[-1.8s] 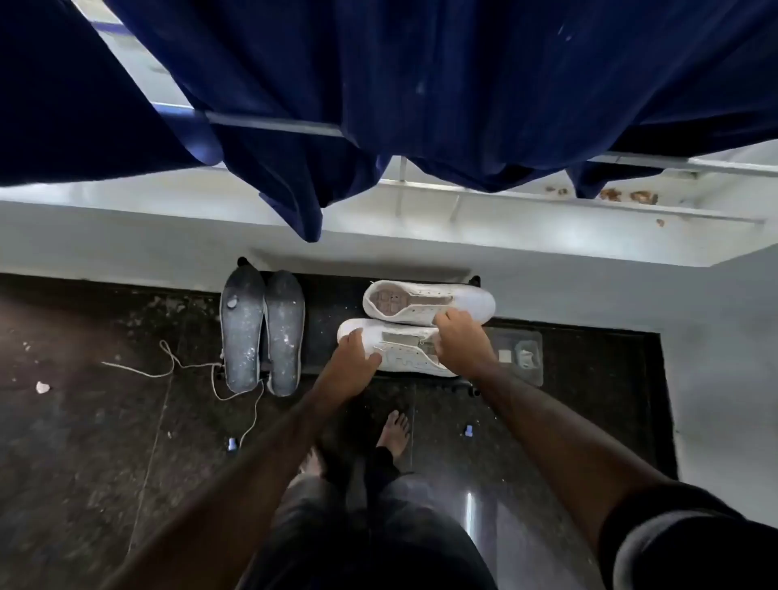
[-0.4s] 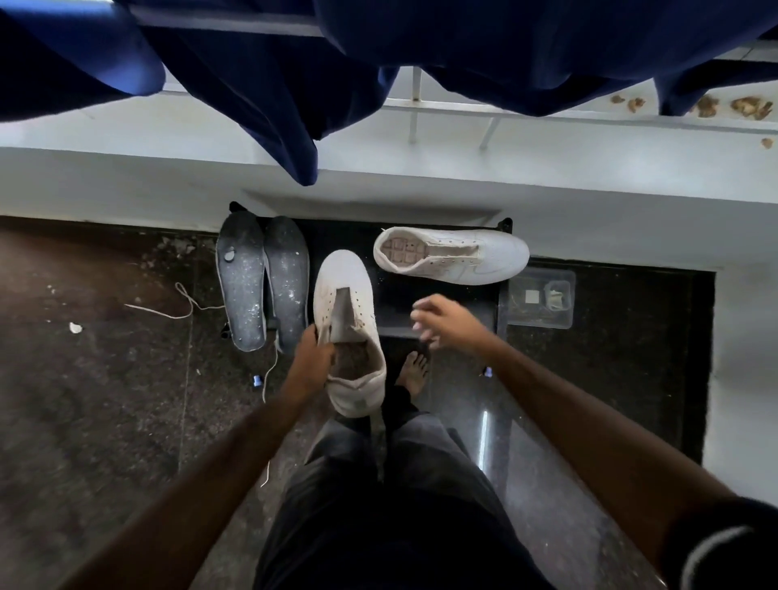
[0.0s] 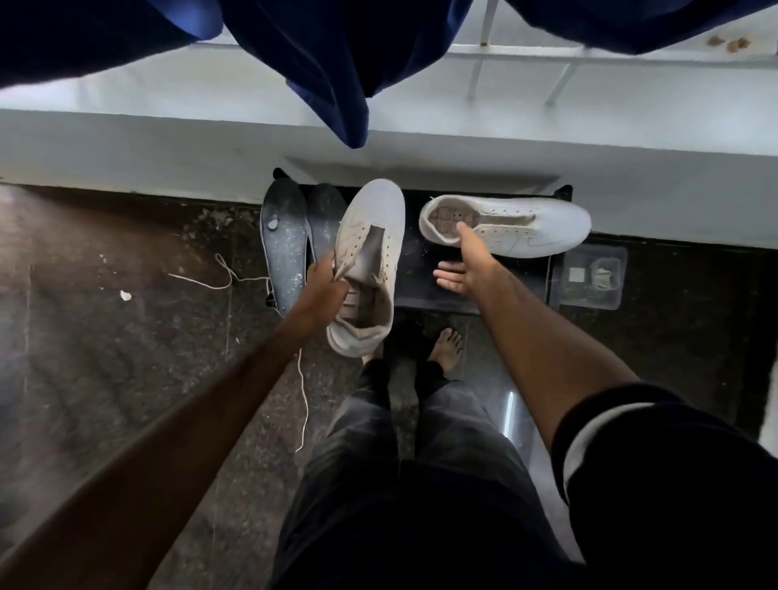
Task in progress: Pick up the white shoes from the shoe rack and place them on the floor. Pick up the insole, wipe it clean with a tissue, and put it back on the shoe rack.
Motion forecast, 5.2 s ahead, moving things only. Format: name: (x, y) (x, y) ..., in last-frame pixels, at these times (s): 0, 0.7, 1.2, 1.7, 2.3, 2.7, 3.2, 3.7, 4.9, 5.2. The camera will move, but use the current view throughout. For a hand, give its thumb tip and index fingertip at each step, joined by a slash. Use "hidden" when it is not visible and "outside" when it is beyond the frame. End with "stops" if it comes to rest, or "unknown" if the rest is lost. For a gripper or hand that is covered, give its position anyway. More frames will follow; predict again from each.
white sneaker: (366, 268) (416, 316) (501, 424) (474, 369) (470, 344) (470, 351) stops
white sneaker: (504, 226) (524, 373) (575, 441) (515, 382) (500, 351) stops
dark gray insole: (284, 243) (284, 243) (284, 243) (284, 243) (284, 243) (284, 243) (284, 243) (284, 243) (290, 251) (280, 259)
left hand: (339, 289)/(349, 264) (395, 310)/(403, 297) (488, 419)/(492, 420) (469, 377)/(463, 367) (464, 360)/(456, 343) (491, 389)/(492, 360) (526, 443)/(517, 388) (353, 400)/(332, 356) (268, 270)/(264, 264) (256, 282)/(252, 274)
right hand: (452, 226)/(451, 248) (535, 412)/(526, 420) (579, 472)/(574, 473) (524, 398)/(521, 395) (507, 373)/(510, 367) (512, 393)/(535, 372) (554, 449)/(589, 404) (443, 403)/(455, 349) (307, 289)/(307, 269) (294, 287)/(301, 270)

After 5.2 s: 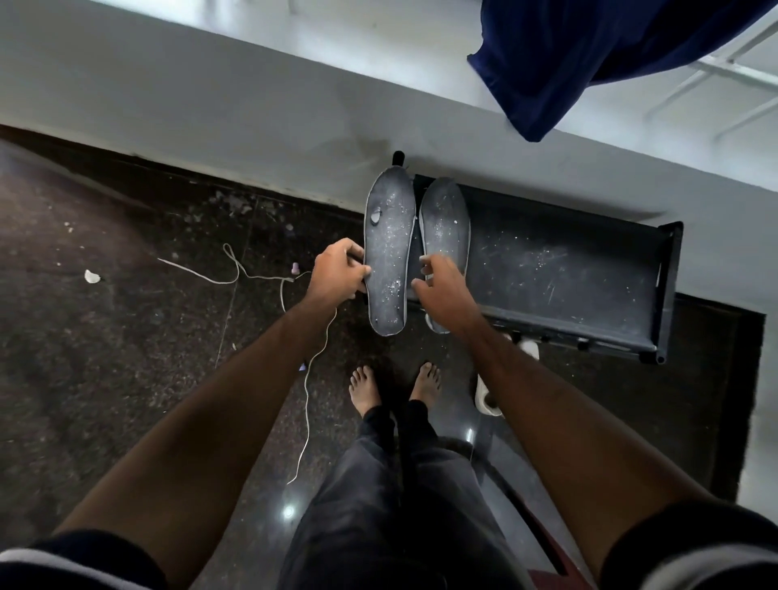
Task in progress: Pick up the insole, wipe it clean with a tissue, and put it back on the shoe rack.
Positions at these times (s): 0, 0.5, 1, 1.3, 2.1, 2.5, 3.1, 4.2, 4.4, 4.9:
dark gray insole: (389, 251) (459, 299) (646, 394) (725, 408) (624, 345) (610, 339) (626, 367) (514, 449) (481, 431) (442, 417)
white tissue: (618, 319) (618, 319) (618, 319) (618, 319) (617, 320) (606, 315) (664, 326) (571, 414) (505, 385) (445, 380)
left hand: (366, 271)/(364, 261) (422, 292)/(431, 309) (680, 354)/(693, 390) (764, 376)/(763, 400) (636, 326)/(645, 341) (624, 320)/(630, 335) (643, 346)/(656, 368) (511, 450)/(544, 448) (469, 428)/(502, 422) (422, 410)/(457, 408)
right hand: (418, 282)/(421, 265) (485, 323)/(470, 321) (685, 429)/(671, 425) (774, 433)/(757, 438) (636, 332)/(632, 322) (625, 321)/(623, 316) (678, 339)/(673, 333) (588, 447)/(584, 445) (514, 417)/(515, 406) (454, 406)/(446, 401)

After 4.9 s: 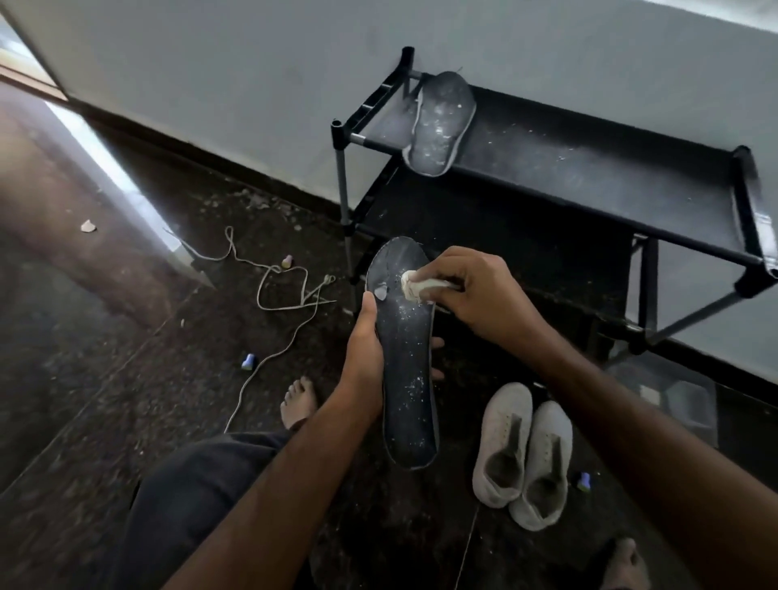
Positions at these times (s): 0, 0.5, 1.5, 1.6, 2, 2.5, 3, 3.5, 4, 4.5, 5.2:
dark gray insole: (405, 352) (385, 373) (387, 364) (388, 364) (393, 368) (392, 364) (394, 366) (395, 366) (396, 357) (392, 359) (394, 351)
white tissue: (419, 287) (399, 273) (412, 266) (389, 291) (383, 273) (370, 300) (396, 296) (412, 289) (434, 279) (411, 325) (422, 292)
left hand: (373, 292)/(430, 317) (351, 319)/(403, 344) (352, 316)/(404, 338) (354, 316)/(410, 339) (364, 316)/(416, 341) (362, 315)/(414, 342) (364, 315)/(410, 335) (362, 313)/(396, 324) (360, 311)/(405, 324) (356, 311)/(406, 323) (358, 304)/(403, 317)
right hand: (424, 291)/(412, 277) (407, 276)/(406, 282) (420, 266)/(413, 263) (397, 294)/(391, 293) (394, 275)/(386, 269) (381, 300)/(376, 301) (408, 296)/(399, 297) (421, 295)/(404, 282) (442, 280)/(425, 270) (414, 318)/(402, 312) (430, 277)/(417, 281)

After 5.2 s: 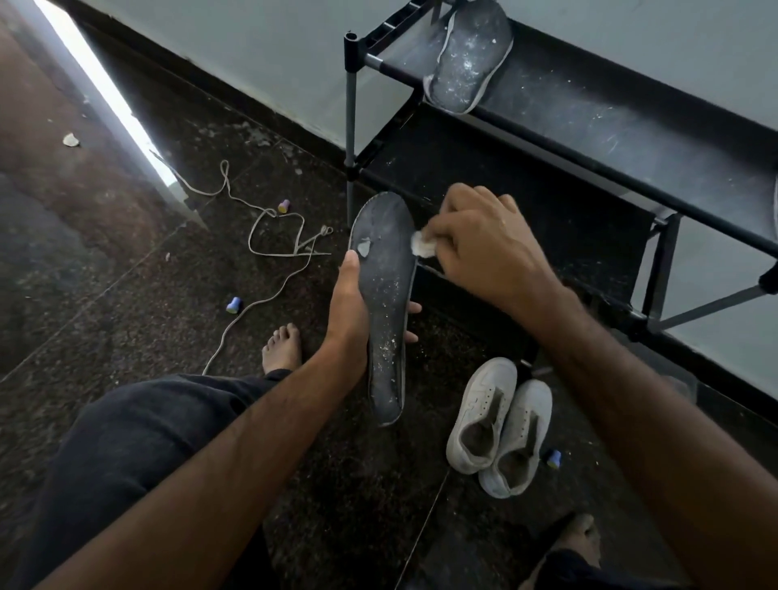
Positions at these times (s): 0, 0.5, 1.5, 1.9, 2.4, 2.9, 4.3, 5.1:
dark gray insole: (385, 305) (384, 305) (388, 292) (387, 298) (398, 296) (402, 299) (407, 317) (404, 309)
white tissue: (423, 244) (410, 248) (402, 242) (378, 322) (394, 314) (406, 277) (436, 215) (411, 277)
left hand: (352, 250)/(399, 271) (348, 250)/(396, 271) (352, 256)/(400, 261) (342, 247)/(395, 256) (348, 244)/(401, 252) (355, 244)/(412, 257) (369, 251)/(422, 272) (368, 248)/(420, 271)
right hand: (434, 227)/(419, 232) (429, 242)/(414, 236) (420, 240)/(409, 229) (390, 313)/(371, 312) (402, 303)/(383, 308) (415, 270)/(396, 267) (445, 216)/(432, 209) (427, 292)/(415, 277)

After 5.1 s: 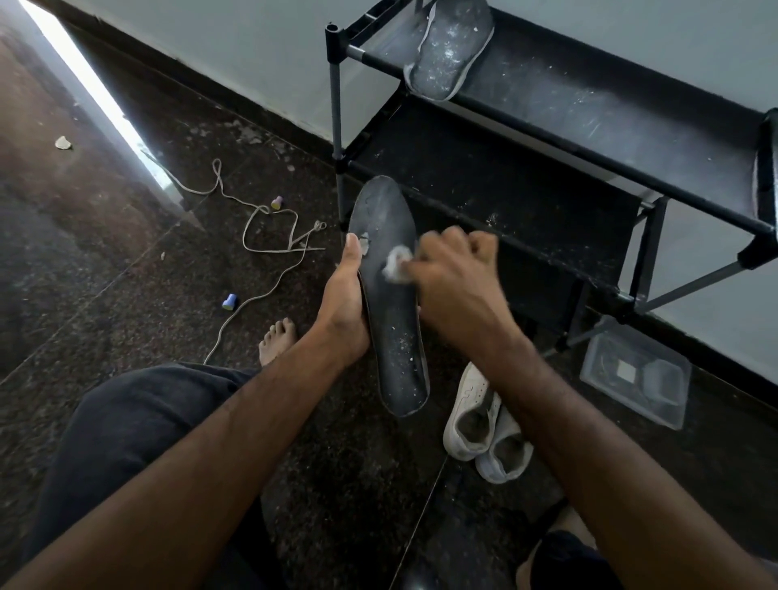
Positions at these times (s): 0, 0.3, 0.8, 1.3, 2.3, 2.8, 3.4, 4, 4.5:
dark gray insole: (391, 296) (387, 292) (388, 292) (396, 291) (392, 277) (392, 271) (386, 266) (388, 261) (391, 258)
white tissue: (397, 264) (370, 269) (377, 282) (412, 262) (396, 257) (393, 248) (379, 250) (402, 299) (408, 279)
left hand: (354, 236)/(406, 258) (352, 236)/(402, 255) (355, 235)/(402, 254) (385, 243)/(397, 253) (366, 236)/(413, 249) (370, 232)/(414, 249) (363, 234)/(404, 245) stops
right hand: (413, 278)/(402, 264) (393, 284)/(379, 274) (398, 307)/(380, 282) (423, 264)/(413, 252) (402, 243)/(392, 248) (400, 252)/(395, 249) (386, 259)/(383, 253) (405, 295)/(396, 294) (416, 271)/(402, 268)

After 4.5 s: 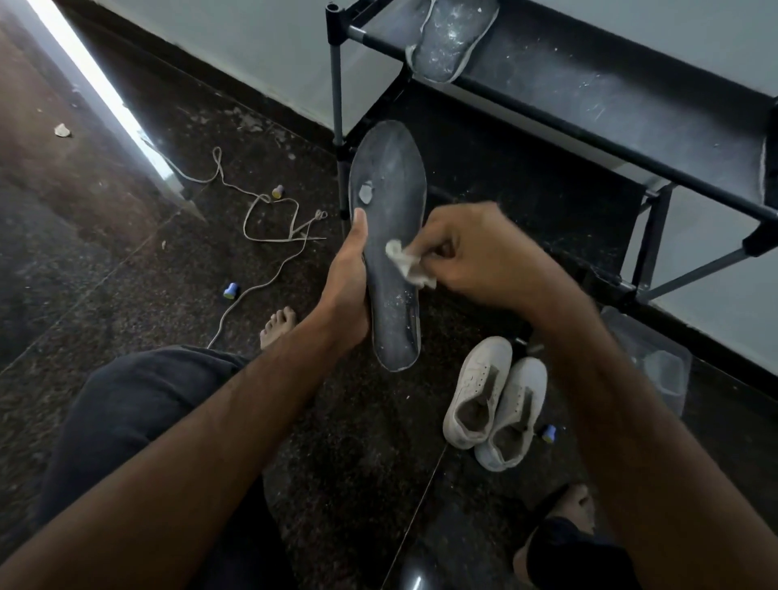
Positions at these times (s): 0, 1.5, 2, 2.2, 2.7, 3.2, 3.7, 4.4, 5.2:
dark gray insole: (391, 243) (391, 249) (402, 226) (397, 222) (401, 215) (400, 219) (422, 225) (409, 237) (411, 241)
white tissue: (408, 264) (431, 314) (399, 283) (434, 364) (419, 343) (440, 347) (407, 243) (389, 276) (446, 259)
left hand: (360, 216)/(406, 235) (358, 215)/(413, 236) (369, 220)/(425, 249) (360, 218)/(418, 244) (364, 216)/(428, 246) (370, 215)/(424, 244) (393, 224)/(438, 244) (375, 220)/(425, 241) (402, 234)/(427, 238)
right hand: (416, 256)/(402, 253) (432, 307)/(427, 308) (405, 283)/(403, 288) (445, 354)/(432, 358) (431, 333)/(417, 333) (442, 335)/(434, 339) (418, 251)/(417, 247) (398, 282)/(389, 284) (453, 262)/(445, 245)

